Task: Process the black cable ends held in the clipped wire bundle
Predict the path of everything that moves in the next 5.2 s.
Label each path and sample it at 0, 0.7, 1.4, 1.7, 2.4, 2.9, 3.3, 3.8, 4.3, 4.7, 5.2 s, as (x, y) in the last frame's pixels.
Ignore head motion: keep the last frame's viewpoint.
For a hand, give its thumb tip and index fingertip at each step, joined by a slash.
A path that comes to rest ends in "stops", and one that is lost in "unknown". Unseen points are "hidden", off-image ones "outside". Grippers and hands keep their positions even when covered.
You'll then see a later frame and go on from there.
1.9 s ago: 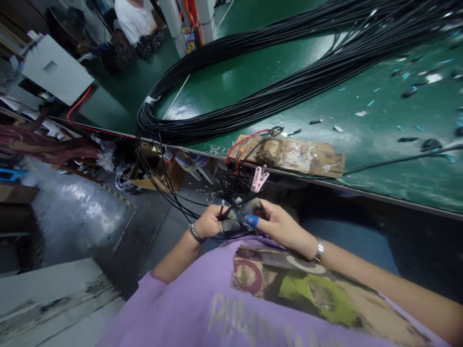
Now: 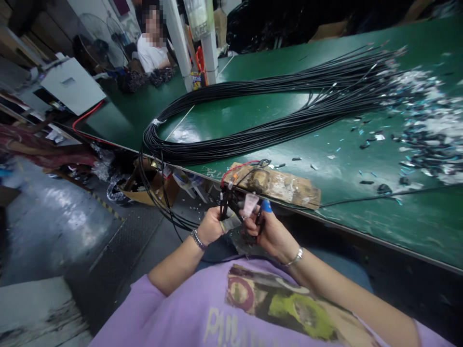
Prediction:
bunch of black cable ends: (223, 209) (218, 234) (220, 230) (215, 228) (215, 228) (215, 228) (217, 229) (215, 225) (214, 227) (215, 227) (211, 227)
small dark snips: (260, 222) (256, 227) hidden hidden (258, 231) (262, 228) (249, 235) (249, 233) (251, 250) (248, 232) (265, 228)
left hand: (243, 225)/(235, 226) (239, 252)/(234, 249) (237, 245)/(229, 248) (226, 243)/(221, 244) (227, 245)/(220, 243) (227, 245)/(218, 244) (228, 248)/(223, 244) (226, 240)/(222, 241) (229, 236)/(224, 238) (230, 243)/(223, 242) (221, 237)/(216, 247)
right hand: (261, 199)/(248, 212) (240, 230)/(245, 240) (243, 247)/(242, 247) (244, 236)/(244, 239) (239, 236)/(241, 234) (240, 234)/(246, 232) (231, 241)/(238, 244) (235, 234)/(239, 240) (242, 249)/(242, 253) (230, 239)/(238, 240) (252, 229)/(252, 232)

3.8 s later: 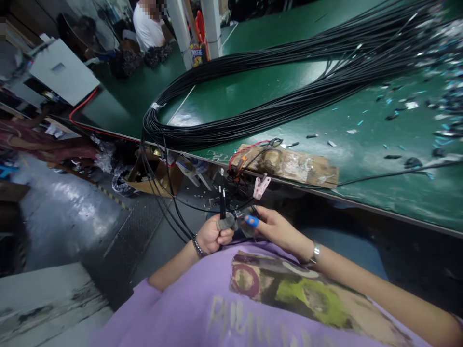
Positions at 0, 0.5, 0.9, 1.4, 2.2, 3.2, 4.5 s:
small dark snips: (259, 215) (261, 231) (258, 214) (275, 209) (262, 214) (260, 215) hidden
right hand: (244, 217)/(248, 223) (252, 231)/(252, 234) (240, 221)/(247, 222) (261, 211)/(261, 214) (244, 221)/(246, 215) (247, 218)/(245, 212) (257, 229)/(248, 235)

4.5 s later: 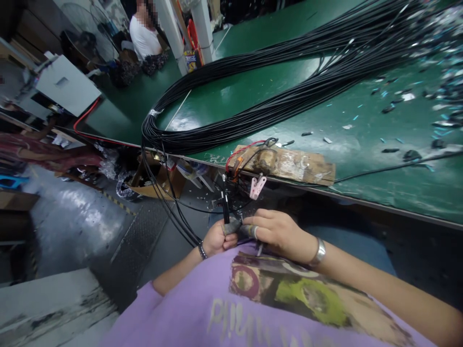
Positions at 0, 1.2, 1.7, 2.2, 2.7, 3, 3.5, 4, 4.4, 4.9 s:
bunch of black cable ends: (226, 212) (225, 212) (227, 215) (219, 205) (225, 194) (228, 194) (227, 196) (224, 197) (231, 187) (236, 188)
small dark snips: hidden (263, 213) (264, 212) (271, 210) (265, 199) (265, 198) (273, 205) (271, 200) (265, 200) (265, 197)
left hand: (241, 227)/(234, 227) (240, 225)/(237, 225) (243, 230)/(236, 229) (242, 221)/(237, 222) (246, 204)/(243, 205) (249, 204)/(244, 206) (249, 208)/(243, 209) (242, 208)/(238, 212) (246, 203)/(241, 203) (249, 200)/(249, 202)
right hand: (256, 229)/(247, 236) (242, 228)/(247, 216) (247, 224)/(255, 222) (260, 189)/(255, 203) (257, 176)/(250, 188) (257, 178)/(251, 189) (265, 180)/(259, 197) (262, 176)/(256, 190) (259, 178)/(250, 196) (259, 176)/(251, 193)

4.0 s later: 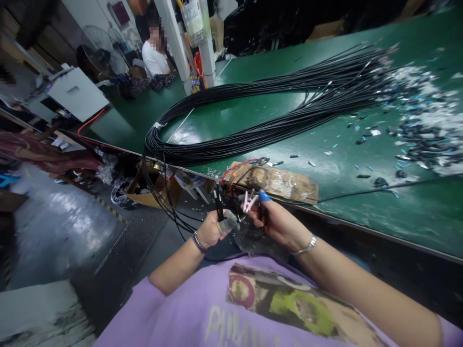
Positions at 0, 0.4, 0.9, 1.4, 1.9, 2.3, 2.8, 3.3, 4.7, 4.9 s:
bunch of black cable ends: (219, 209) (226, 201) (230, 201) (227, 221) (233, 249) (226, 251) (233, 243) (237, 239) (244, 241) (236, 235)
small dark snips: (263, 215) (257, 214) (257, 212) (261, 228) (253, 241) (259, 240) (281, 251) hidden hidden hidden
left hand: (236, 221)/(232, 225) (239, 216)/(235, 216) (242, 213)/(242, 216) (241, 238)/(234, 245) (243, 261)/(234, 266) (244, 256)/(241, 261) (257, 256)/(247, 262) (255, 247)/(247, 250) (250, 245)/(249, 242) (251, 242)/(245, 249)
right hand: (254, 192)/(249, 205) (252, 193)/(244, 210) (252, 192)/(244, 207) (250, 212)/(245, 224) (236, 250)/(241, 248) (241, 254)/(244, 249) (266, 250)/(266, 262) (265, 255)/(259, 258) (261, 250)/(257, 254) (256, 252)/(251, 256)

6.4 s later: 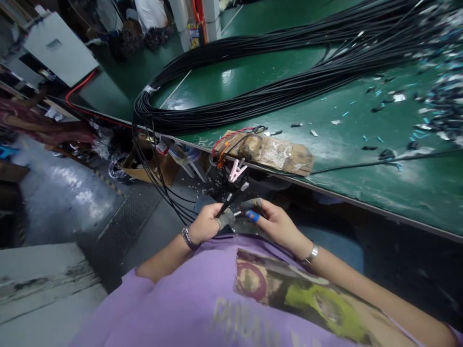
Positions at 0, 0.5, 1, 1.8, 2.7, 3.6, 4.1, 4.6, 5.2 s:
bunch of black cable ends: (222, 209) (221, 211) (222, 214) (230, 216) (230, 217) (208, 201) (216, 203) (204, 197) (203, 197)
small dark snips: (257, 209) (255, 210) (253, 211) hidden hidden (249, 205) (246, 201) hidden hidden
left hand: (242, 219)/(229, 223) (239, 217)/(229, 222) (237, 221)/(231, 223) (223, 219)/(233, 217) (225, 221)/(233, 219) (229, 204)/(221, 212) (237, 209)/(226, 212) (224, 199)/(219, 208) (218, 199)/(210, 209)
right hand: (245, 214)/(245, 214) (250, 227)/(250, 229) (241, 213)/(244, 220) (256, 216)/(256, 216) (247, 214)/(255, 219) (236, 209)/(235, 206) (231, 206)/(236, 209) (226, 209)/(233, 214) (231, 205)/(228, 202)

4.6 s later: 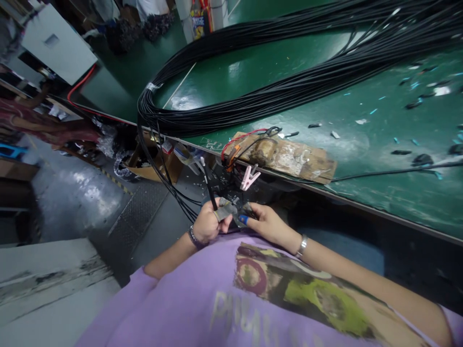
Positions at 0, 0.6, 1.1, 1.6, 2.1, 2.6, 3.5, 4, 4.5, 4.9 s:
bunch of black cable ends: (213, 201) (212, 202) (216, 203) (222, 215) (226, 220) (220, 208) (230, 223) (230, 224) (225, 216) (220, 209)
left hand: (235, 205)/(229, 213) (228, 204)/(220, 214) (231, 204)/(224, 218) (245, 219)/(233, 218) (249, 226)/(236, 223) (238, 216)/(227, 222) (245, 235)/(235, 235) (247, 237)/(235, 236) (246, 228)/(235, 230) (237, 214)/(229, 223)
right hand: (237, 215)/(244, 219) (241, 209)/(238, 207) (249, 212)/(234, 202) (237, 217)/(243, 216) (241, 218)/(249, 216) (239, 220)/(242, 214) (242, 229)/(246, 223) (244, 227)/(246, 221) (242, 222)/(246, 217) (237, 220)/(241, 216)

